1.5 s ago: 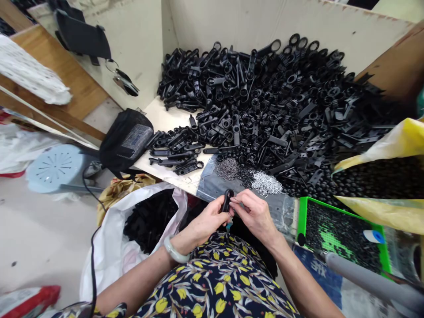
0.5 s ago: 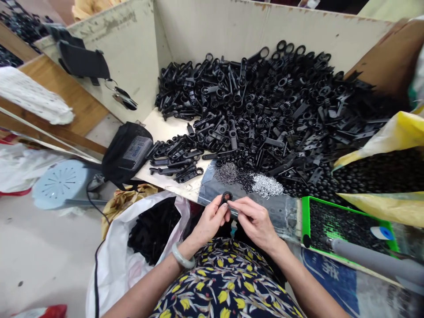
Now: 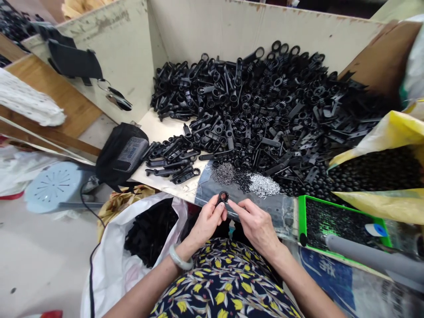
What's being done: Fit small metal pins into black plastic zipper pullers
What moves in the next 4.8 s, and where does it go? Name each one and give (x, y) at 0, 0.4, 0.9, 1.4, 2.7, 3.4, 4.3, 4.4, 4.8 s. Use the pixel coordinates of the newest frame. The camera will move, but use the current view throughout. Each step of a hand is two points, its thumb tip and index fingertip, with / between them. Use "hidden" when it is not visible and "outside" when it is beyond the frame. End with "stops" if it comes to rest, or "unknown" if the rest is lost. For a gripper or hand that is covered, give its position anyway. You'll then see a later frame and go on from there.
black plastic zipper puller: (221, 201) (219, 201) (219, 201) (221, 201) hidden hidden (190, 181) stops
black plastic zipper puller: hidden hidden hidden hidden hidden (194, 180) (217, 196) (216, 198) (216, 203)
thin metal needle tool: (229, 207) (227, 207) (227, 208) (228, 208) (237, 173) (238, 186) (236, 197) (234, 199) (231, 207)
left hand: (225, 202)/(229, 201) (225, 203)/(226, 205) (224, 205)/(226, 204) (225, 204)/(225, 199) (218, 188)/(219, 170) (198, 181)/(200, 181) (232, 199)/(227, 205) (230, 201)/(227, 206) (229, 207)/(224, 211)
right hand: (242, 211)/(228, 202) (237, 213)/(226, 202) (237, 213)/(226, 202) (242, 217)/(230, 205) (238, 178)/(235, 178) (240, 189)/(239, 189) (237, 198)/(235, 200) (234, 201)/(231, 202) (232, 207)/(226, 209)

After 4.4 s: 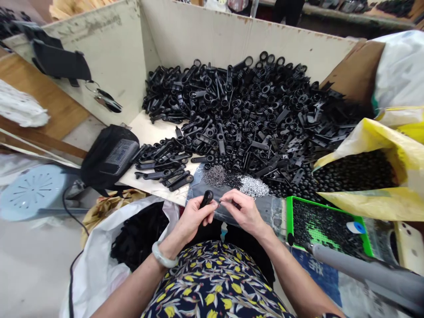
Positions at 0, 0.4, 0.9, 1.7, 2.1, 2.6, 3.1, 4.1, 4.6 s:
black plastic zipper puller: (206, 200) (206, 205) (207, 204) (203, 205) (203, 204) (203, 205) (205, 204) (213, 206) (212, 207)
thin metal needle tool: (223, 201) (220, 209) (225, 204) (221, 201) (221, 202) (220, 203) (221, 201) (225, 206) (222, 205)
left hand: (220, 203)/(217, 208) (219, 208)/(214, 213) (220, 206)/(217, 211) (217, 208)/(214, 210) (217, 209)/(214, 211) (217, 209)/(214, 211) (218, 208)/(215, 209) (219, 216)/(221, 208) (220, 216)/(221, 208)

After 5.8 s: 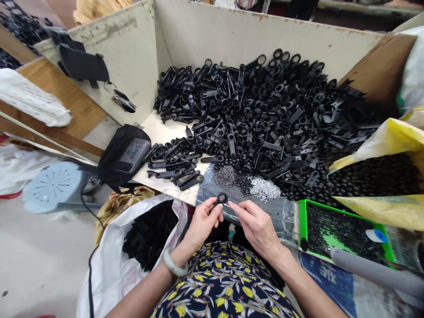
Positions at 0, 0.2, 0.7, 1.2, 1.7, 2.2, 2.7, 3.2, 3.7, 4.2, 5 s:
black plastic zipper puller: (219, 201) (221, 202) (218, 206) (193, 182) hidden hidden hidden hidden hidden hidden hidden
black plastic zipper puller: hidden hidden hidden hidden hidden hidden (225, 147) (209, 198) (229, 197) (219, 195) (223, 203)
thin metal needle tool: (227, 205) (227, 206) (226, 210) (234, 207) (235, 194) (253, 163) (236, 183) (233, 193) (245, 187) (237, 183) (250, 194)
left hand: (224, 204)/(226, 203) (225, 205)/(226, 204) (222, 207)/(224, 207) (194, 187)/(195, 180) (185, 156)/(186, 142) (239, 138)/(230, 135) (232, 151)/(226, 148) (219, 201)/(214, 195) (226, 198)/(229, 200) (228, 195)/(227, 198) (239, 198)/(236, 203)
right hand: (242, 213)/(228, 203) (240, 214)/(227, 205) (238, 220)/(226, 208) (247, 218)/(235, 209) (238, 202)/(232, 193) (253, 167)/(250, 166) (237, 186)/(237, 187) (235, 197)/(234, 196) (246, 190)/(244, 190) (240, 186)/(239, 187) (242, 200)/(240, 197)

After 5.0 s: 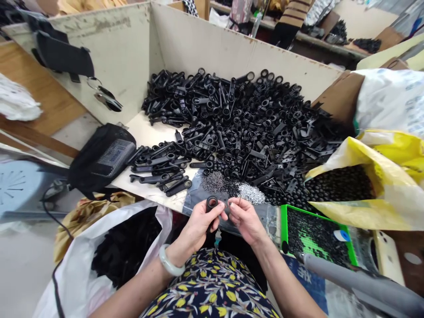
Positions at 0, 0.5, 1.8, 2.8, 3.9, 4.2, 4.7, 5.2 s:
thin metal needle tool: (237, 200) (235, 201) (237, 203) (234, 204) (242, 206) (235, 213) (227, 214) (227, 217)
left hand: (227, 203)/(224, 209) (225, 207)/(221, 212) (225, 207)/(222, 212) (226, 208)/(220, 214) (219, 211)/(219, 209) (221, 224)/(219, 205) stops
right hand: (230, 205)/(228, 203) (224, 208)/(223, 208) (227, 209)/(226, 208) (227, 210)/(224, 207) (230, 214)/(228, 212) (226, 217)/(224, 214) (222, 216)/(220, 212) (221, 216)/(220, 219)

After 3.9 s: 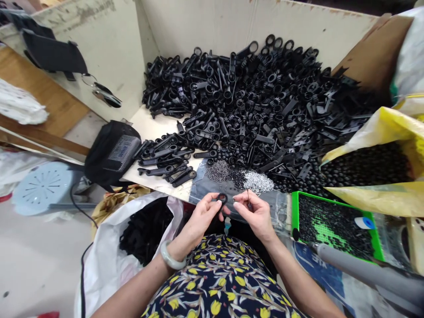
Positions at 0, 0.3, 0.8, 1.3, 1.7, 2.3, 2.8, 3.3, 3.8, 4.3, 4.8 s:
thin metal needle tool: (247, 194) (241, 201) (233, 202) (232, 206) (230, 207) (228, 201) (224, 204) stops
left hand: (223, 200)/(224, 198) (226, 212)/(224, 194) (227, 212)/(227, 195) (226, 214)/(229, 196) (226, 208)/(226, 198) (223, 201)/(224, 196) (222, 200)/(223, 195) (221, 199)/(222, 194) (221, 200)/(222, 194) (219, 201)/(219, 194) (222, 203)/(219, 192)
right hand: (235, 203)/(233, 200) (231, 205)/(229, 203) (227, 205)/(226, 201) (226, 205)/(225, 207) (227, 207)/(221, 202) (235, 208)/(227, 194) (234, 210)/(222, 201) stops

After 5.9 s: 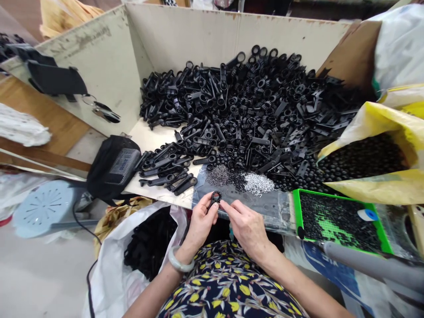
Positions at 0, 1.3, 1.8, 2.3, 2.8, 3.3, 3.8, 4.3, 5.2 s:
black plastic zipper puller: (214, 200) (216, 200) (217, 203) (205, 195) hidden hidden hidden hidden hidden
black plastic zipper puller: (202, 161) (202, 161) (202, 161) (202, 161) (202, 161) (204, 160) (209, 160) (217, 182) (226, 205)
thin metal needle tool: (221, 205) (224, 205) (223, 208) (235, 208) (227, 173) (221, 162) (215, 152) (231, 177) (231, 200)
left hand: (220, 202)/(218, 193) (222, 201)/(222, 196) (224, 204)/(223, 200) (205, 197)/(207, 188) (173, 171)/(169, 155) (194, 190)/(203, 183) (189, 190)/(194, 182) (179, 177)/(163, 159) (223, 208)/(224, 213)
right hand: (231, 210)/(221, 201) (232, 209)/(223, 202) (231, 214)/(226, 208) (244, 215)/(234, 207) (226, 175)/(224, 167) (210, 162)/(215, 159) (219, 160)/(223, 157) (233, 184)/(233, 176) (229, 201)/(229, 203)

